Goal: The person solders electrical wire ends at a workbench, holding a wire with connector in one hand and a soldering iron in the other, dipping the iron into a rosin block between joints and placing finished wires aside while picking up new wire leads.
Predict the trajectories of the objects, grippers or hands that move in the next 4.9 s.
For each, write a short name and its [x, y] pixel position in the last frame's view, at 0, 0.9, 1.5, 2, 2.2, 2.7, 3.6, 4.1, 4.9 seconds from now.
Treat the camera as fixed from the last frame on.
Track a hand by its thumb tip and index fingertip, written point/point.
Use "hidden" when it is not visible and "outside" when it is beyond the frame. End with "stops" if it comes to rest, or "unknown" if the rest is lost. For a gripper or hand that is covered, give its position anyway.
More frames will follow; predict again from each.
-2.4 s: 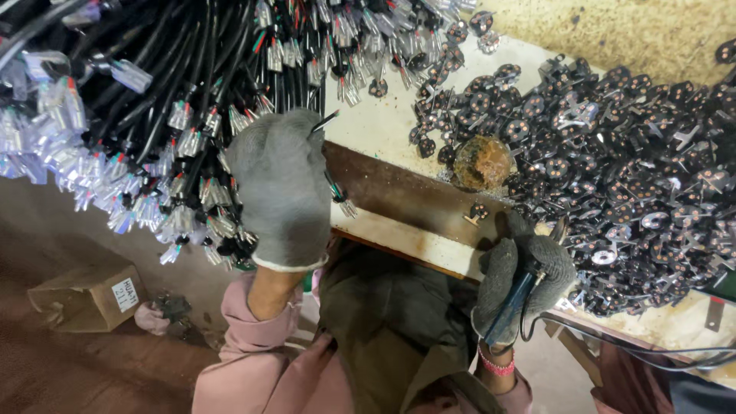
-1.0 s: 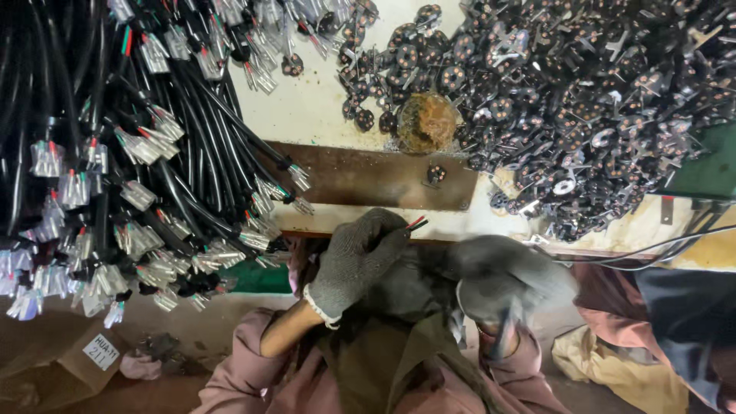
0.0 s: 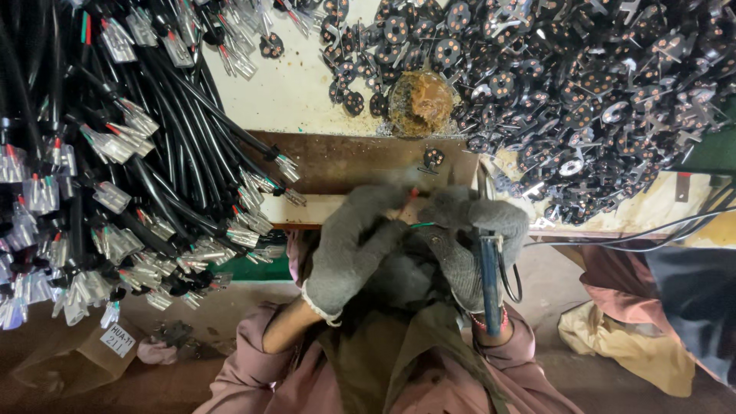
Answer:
blue-handled soldering iron: [489, 259] [513, 276] [487, 257] [461, 225] [468, 226] [484, 230] [457, 230] [478, 267] [463, 267]
black cable with red and green leads: [403, 219] [409, 238] [414, 238] [391, 158] [403, 144] [392, 174] [398, 175] [405, 184] hidden
round black connector with metal tab: [432, 159] [432, 159] [432, 159] [432, 159] [428, 171] [427, 169] [417, 173] stops
left hand: [395, 228]/[397, 211] [399, 243]/[402, 238] [408, 245]/[411, 235] [394, 164]/[380, 159] [409, 152]/[393, 145] [391, 177]/[380, 172] [396, 179]/[385, 171] [403, 196]/[397, 191] [417, 216]/[407, 196]
right hand: [437, 234]/[454, 207] [447, 227]/[460, 230] [423, 240]/[440, 228] [432, 187]/[456, 182] [427, 189]/[446, 172] [443, 192]/[448, 172] [418, 195]/[440, 186] [458, 238]/[462, 226] [452, 252]/[457, 229]

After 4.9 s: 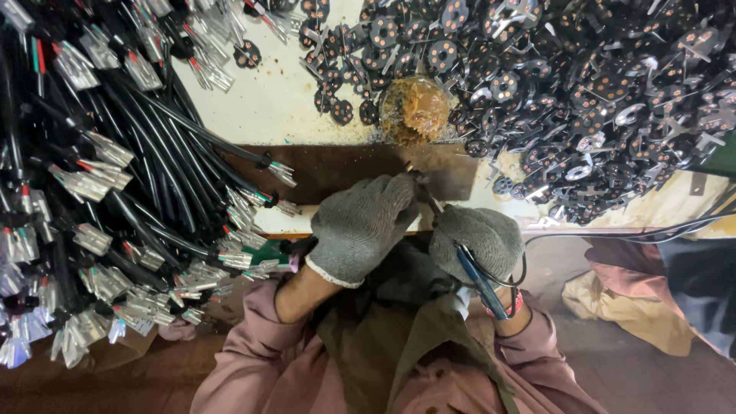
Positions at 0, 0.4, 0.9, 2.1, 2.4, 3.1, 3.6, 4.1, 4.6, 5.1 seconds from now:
blue-handled soldering iron: [465, 255] [471, 243] [459, 250] [538, 246] [493, 249] [445, 235] [458, 246] [475, 255] [492, 228] [481, 230]
black cable with red and green leads: hidden hidden hidden hidden hidden hidden [382, 210] [404, 212] [415, 213] [410, 211]
round black connector with metal tab: [415, 176] [413, 171] [413, 175] [413, 178] [397, 183] [397, 176] [397, 171] [405, 192] stops
left hand: [416, 213]/[405, 193] [411, 200]/[407, 181] [412, 205]/[406, 188] [406, 203]/[400, 190] [386, 199]/[382, 193] [405, 206]/[394, 198] [391, 213]/[387, 190] [397, 228]/[401, 217] [409, 226]/[412, 215] [405, 223]/[414, 218]
right hand: [453, 241]/[459, 217] [481, 227]/[464, 205] [467, 233]/[465, 208] [491, 214]/[506, 197] [451, 225]/[468, 209] [424, 203]/[441, 194] [420, 221]/[431, 209] [428, 223]/[433, 208] [442, 216]/[453, 197] [429, 219]/[418, 214]

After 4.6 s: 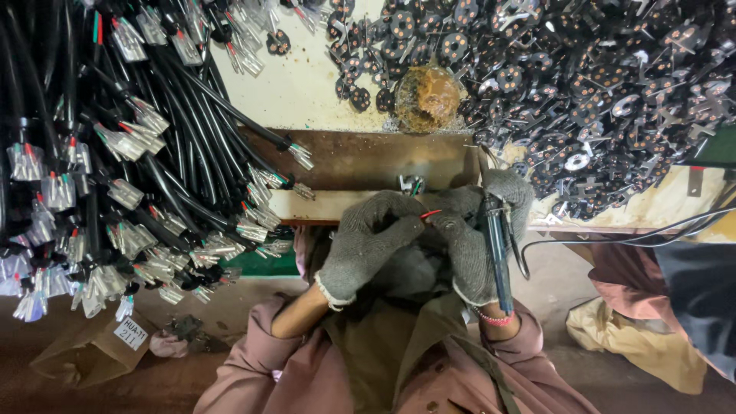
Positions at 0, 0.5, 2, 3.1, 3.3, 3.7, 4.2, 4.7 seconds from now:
blue-handled soldering iron: [496, 236] [485, 236] [489, 237] [505, 234] [499, 257] [480, 237] [481, 240] [460, 234]
black cable with red and green leads: [421, 215] [417, 213] [414, 199] [429, 209] [420, 195] [397, 89] [405, 188] [416, 198]
round black connector with metal tab: [411, 185] [416, 186] [409, 185] [421, 179] [418, 171] [368, 60] [387, 150] [424, 171]
left hand: [417, 221]/[420, 212] [413, 220]/[422, 215] [411, 232]/[414, 213] [418, 216]/[420, 206] [412, 195]/[412, 183] [396, 100]/[390, 92] [404, 191]/[394, 179] [403, 207]/[412, 189]
right hand: [447, 223]/[457, 205] [434, 223]/[424, 219] [431, 223]/[454, 196] [475, 201]/[479, 192] [453, 208]/[466, 204] [442, 195]/[455, 184] [461, 213]/[455, 210] [434, 198]/[445, 188]

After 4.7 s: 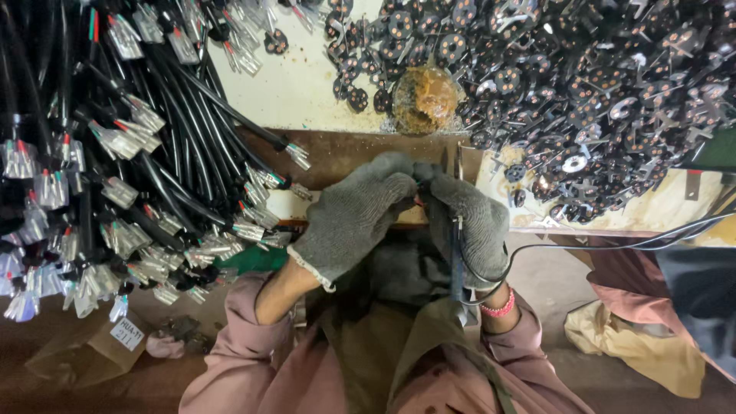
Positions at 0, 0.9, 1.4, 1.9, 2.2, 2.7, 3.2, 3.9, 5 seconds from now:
blue-handled soldering iron: [458, 236] [464, 228] [483, 252] [458, 256] [464, 256] [465, 251] [460, 255] [468, 247] [489, 235]
black cable with red and green leads: [414, 199] [412, 184] [408, 181] hidden hidden hidden hidden hidden hidden
round black connector with metal tab: [422, 173] [416, 176] [415, 175] [417, 179] [417, 178] [416, 176] [416, 177] [417, 179] [390, 177]
left hand: [401, 209]/[409, 190] [408, 193]/[405, 175] [404, 184]/[403, 175] [411, 197]/[409, 179] [409, 199]/[408, 179] [411, 195]/[408, 180] [414, 202]/[410, 182] [414, 204]/[408, 181] [384, 187]/[380, 178]
right hand: [432, 200]/[443, 190] [420, 193]/[427, 173] [447, 225]/[454, 200] [432, 243]/[443, 222] [437, 246]/[446, 221] [434, 243]/[445, 218] [435, 244]/[447, 221] [436, 236]/[448, 217] [456, 216]/[474, 206]

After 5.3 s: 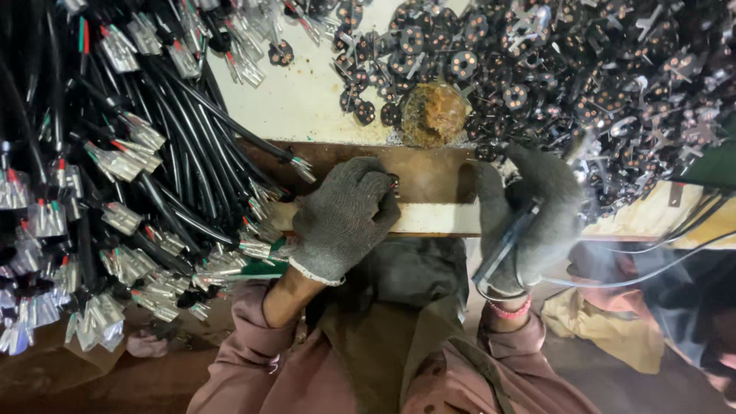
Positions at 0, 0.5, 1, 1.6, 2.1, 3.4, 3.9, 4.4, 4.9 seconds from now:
blue-handled soldering iron: [523, 221] [486, 246] [455, 242] [478, 249] [461, 234] [554, 233] [474, 253] [485, 247] [470, 260]
black cable with red and green leads: [393, 190] [392, 190] [390, 187] [415, 198] [389, 204] hidden hidden hidden hidden
black cable with red and green leads: hidden hidden hidden hidden hidden [437, 230] [409, 209] [409, 220] [410, 219]
round black connector with metal tab: [393, 183] [393, 183] [392, 182] [417, 192] [417, 192] hidden hidden hidden hidden
left hand: [389, 195]/[387, 185] [389, 192]/[386, 182] [388, 193]/[382, 189] [408, 207]/[405, 193] [379, 222]/[379, 200] [377, 268]/[395, 233] [396, 219]/[395, 213] [406, 226]/[406, 209] [400, 230]/[402, 217]
right hand: [487, 171]/[510, 167] [451, 201]/[473, 188] [447, 194]/[456, 177] [468, 222]/[475, 195] [448, 198]/[448, 173] [512, 196]/[500, 189] [449, 222]/[462, 203] [427, 229]/[445, 214] [421, 236]/[431, 215]

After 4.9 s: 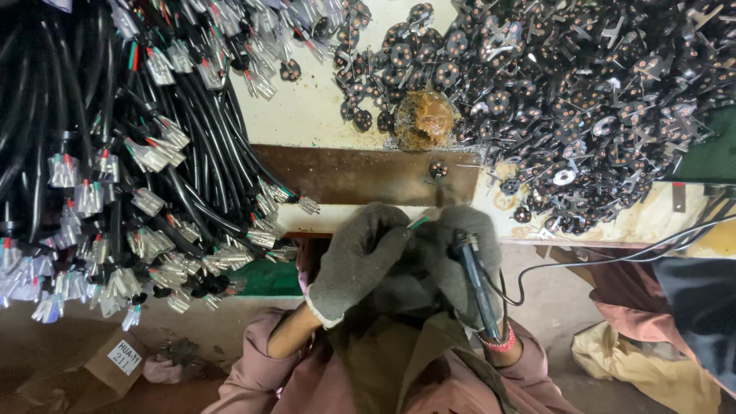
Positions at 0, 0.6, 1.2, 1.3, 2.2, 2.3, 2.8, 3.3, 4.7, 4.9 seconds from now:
blue-handled soldering iron: [471, 267] [492, 256] [475, 239] [464, 233] [468, 264] [461, 268] [462, 266] [469, 261] [467, 267] [461, 268]
black cable with red and green leads: [412, 227] [401, 226] [388, 187] [389, 197] [402, 194] [403, 194] hidden hidden hidden hidden
round black connector with metal tab: [438, 170] [438, 170] [426, 184] [422, 180] [411, 181] stops
left hand: [402, 237]/[404, 225] [413, 223]/[411, 215] [387, 191]/[380, 184] [387, 203]/[382, 196] [402, 205]/[397, 201] [404, 206]/[398, 201] [418, 215]/[409, 202] [417, 216]/[415, 192] [412, 217]/[406, 204] [412, 217]/[408, 198]
right hand: [424, 245]/[433, 223] [448, 227]/[452, 212] [435, 203]/[448, 177] [425, 194]/[447, 177] [439, 249]/[448, 228] [436, 252]/[445, 232] [436, 255]/[446, 236] [438, 252]/[449, 231] [448, 259]/[457, 237] [446, 252]/[455, 232]

